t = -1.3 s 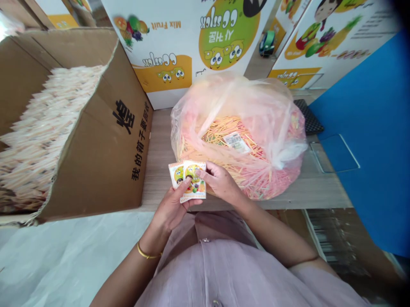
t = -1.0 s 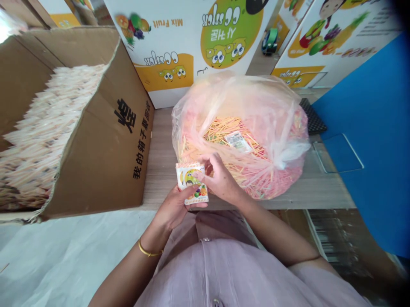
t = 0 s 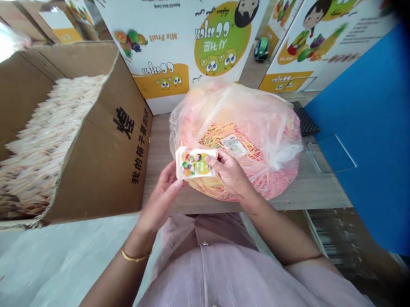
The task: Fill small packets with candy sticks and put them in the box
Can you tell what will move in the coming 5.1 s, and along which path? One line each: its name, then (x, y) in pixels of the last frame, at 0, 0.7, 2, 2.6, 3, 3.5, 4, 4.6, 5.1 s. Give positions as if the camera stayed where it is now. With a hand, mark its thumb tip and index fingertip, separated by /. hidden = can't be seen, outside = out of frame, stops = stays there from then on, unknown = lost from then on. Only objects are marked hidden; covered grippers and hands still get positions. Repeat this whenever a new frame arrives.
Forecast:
stack of empty printed packets: (196, 164) (191, 182) (179, 170) (194, 199) (192, 186) (188, 175) (190, 177) (202, 184) (214, 170)
left hand: (186, 179)/(183, 164) (202, 185)/(202, 177) unknown
right hand: (202, 159)/(202, 161) (193, 173)/(193, 172) (177, 187)/(189, 171) (200, 197)/(192, 193) (197, 177)/(193, 169) (200, 168)/(200, 171) (200, 168)/(206, 176) (197, 174)/(200, 147) (220, 166)/(210, 160)

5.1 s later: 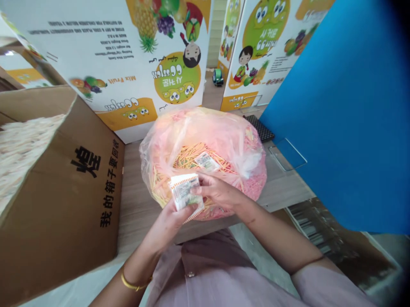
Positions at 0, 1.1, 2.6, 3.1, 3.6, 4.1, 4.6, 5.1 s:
stack of empty printed packets: (187, 194) (201, 164) hidden (199, 140) stops
small printed candy packet: hidden hidden hidden hidden hidden (210, 138) (193, 166) (190, 167)
left hand: (198, 202)/(200, 191) (204, 186)/(206, 177) (183, 165)/(182, 159) (188, 193)/(190, 192) (192, 198)/(191, 197) (187, 182)/(189, 181) (192, 166)/(196, 167) (189, 167)/(188, 170)
right hand: (190, 192)/(183, 185) (200, 161)/(200, 160) unknown

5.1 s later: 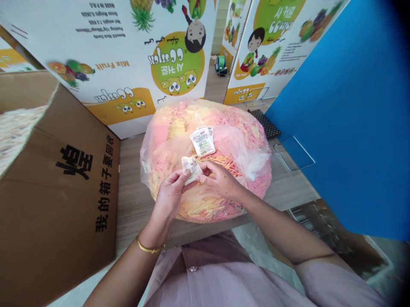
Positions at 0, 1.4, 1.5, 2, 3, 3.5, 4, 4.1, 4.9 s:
small printed candy packet: (192, 169) (180, 169) (177, 171) (194, 167) (199, 169) (201, 169) (199, 169) (198, 170) (240, 114)
small bunch of candy sticks: hidden hidden hidden (219, 149) (219, 150) (207, 157) (200, 166) (198, 170) (239, 118)
left hand: (191, 170)/(190, 172) (177, 169)/(179, 166) (178, 170)/(180, 168) (195, 168)/(197, 167) (194, 172)/(198, 171) (198, 172)/(202, 171) (196, 171)/(200, 170) (196, 169)/(199, 168) (198, 168)/(199, 165)
right hand: (195, 176)/(198, 175) (194, 172)/(193, 174) (199, 170)/(197, 173) (213, 151)/(217, 159) (211, 147)/(215, 162) (211, 138)/(205, 159) (200, 148)/(190, 157) (200, 151)/(190, 157) (240, 113)/(236, 109)

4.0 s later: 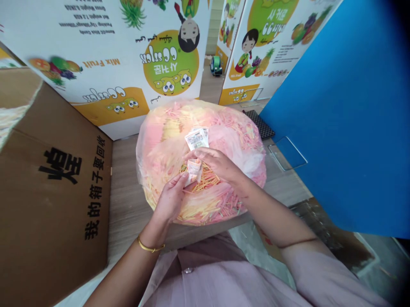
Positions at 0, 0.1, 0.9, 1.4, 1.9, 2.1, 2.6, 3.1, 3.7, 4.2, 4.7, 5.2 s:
small printed candy packet: (193, 171) (192, 172) (235, 114) (201, 109) (217, 120) (222, 124) stops
small printed candy packet: hidden hidden hidden hidden hidden hidden hidden (212, 132) (166, 174) (164, 179) (176, 170) (170, 170)
small bunch of candy sticks: (195, 168) (192, 172) (234, 118) (202, 112) (217, 123) (222, 127) stops
left hand: (191, 173)/(195, 172) (190, 171)/(194, 170) (193, 171)/(194, 167) (196, 178)/(198, 173) (192, 196)/(198, 186) (193, 196)/(199, 188) (194, 201)/(201, 193) (187, 186)/(186, 172) (166, 177)/(167, 171) (165, 179)/(169, 178) (174, 172)/(177, 168) (169, 172)/(172, 169)
right hand: (195, 150)/(185, 159) (194, 153)/(184, 159) (234, 114)/(230, 110) (202, 104)/(199, 103) unknown

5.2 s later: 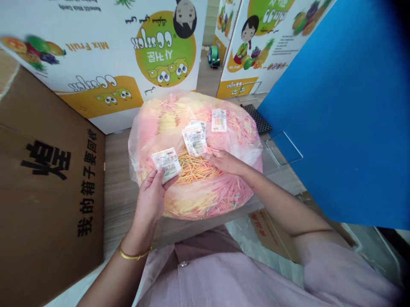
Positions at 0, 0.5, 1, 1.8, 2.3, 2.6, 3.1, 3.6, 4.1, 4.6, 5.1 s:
small printed candy packet: (167, 165) (172, 167) (170, 166) (178, 164) (184, 158) (184, 158) (172, 161) (184, 162) (192, 162) (191, 163) (195, 160)
small bunch of candy sticks: hidden hidden hidden (210, 156) (195, 156) (204, 144) (195, 162) (210, 150) (214, 128) (199, 144) (199, 148)
left hand: (166, 166)/(169, 164) (170, 168)/(174, 165) (168, 168)/(171, 165) (178, 165)/(181, 163) (186, 165)/(187, 164) (178, 164)/(182, 164) (171, 164)/(173, 163) (182, 166)/(183, 166) (186, 170)/(190, 170) (188, 168)/(192, 167) (190, 166)/(193, 165)
right hand: (203, 155)/(203, 161) (198, 168)/(198, 165) (198, 164)/(193, 162) (203, 148)/(205, 151) (190, 160)/(190, 153) (194, 149)/(196, 152) (192, 167)/(191, 166) (200, 135)/(206, 142) (220, 94)/(209, 125) (203, 114)/(196, 139) (199, 125)/(193, 140)

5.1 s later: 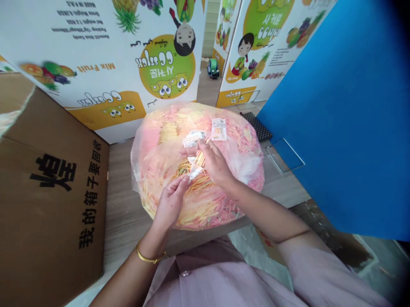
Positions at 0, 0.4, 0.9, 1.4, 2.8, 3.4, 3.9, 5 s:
small printed candy packet: (195, 171) (189, 174) (189, 174) (187, 175) (224, 128) (220, 132) stops
small printed candy packet: hidden hidden hidden hidden hidden (198, 146) (188, 166) (161, 174)
small bunch of candy sticks: (199, 160) (192, 167) (189, 169) (186, 170) (223, 131) (220, 134) stops
left hand: (190, 177)/(194, 175) (187, 174)/(190, 172) (192, 177)/(194, 170) (194, 180)/(192, 170) (188, 182)/(189, 176) (189, 184)/(190, 180) (183, 177)/(184, 166) (161, 179)/(164, 174)
right hand: (199, 137)/(193, 150) (188, 152)/(179, 153) (187, 149)/(178, 154) (184, 156)/(175, 147) (223, 123)/(221, 124) (201, 149)/(205, 150) (195, 162)/(203, 171) (204, 181)/(204, 182)

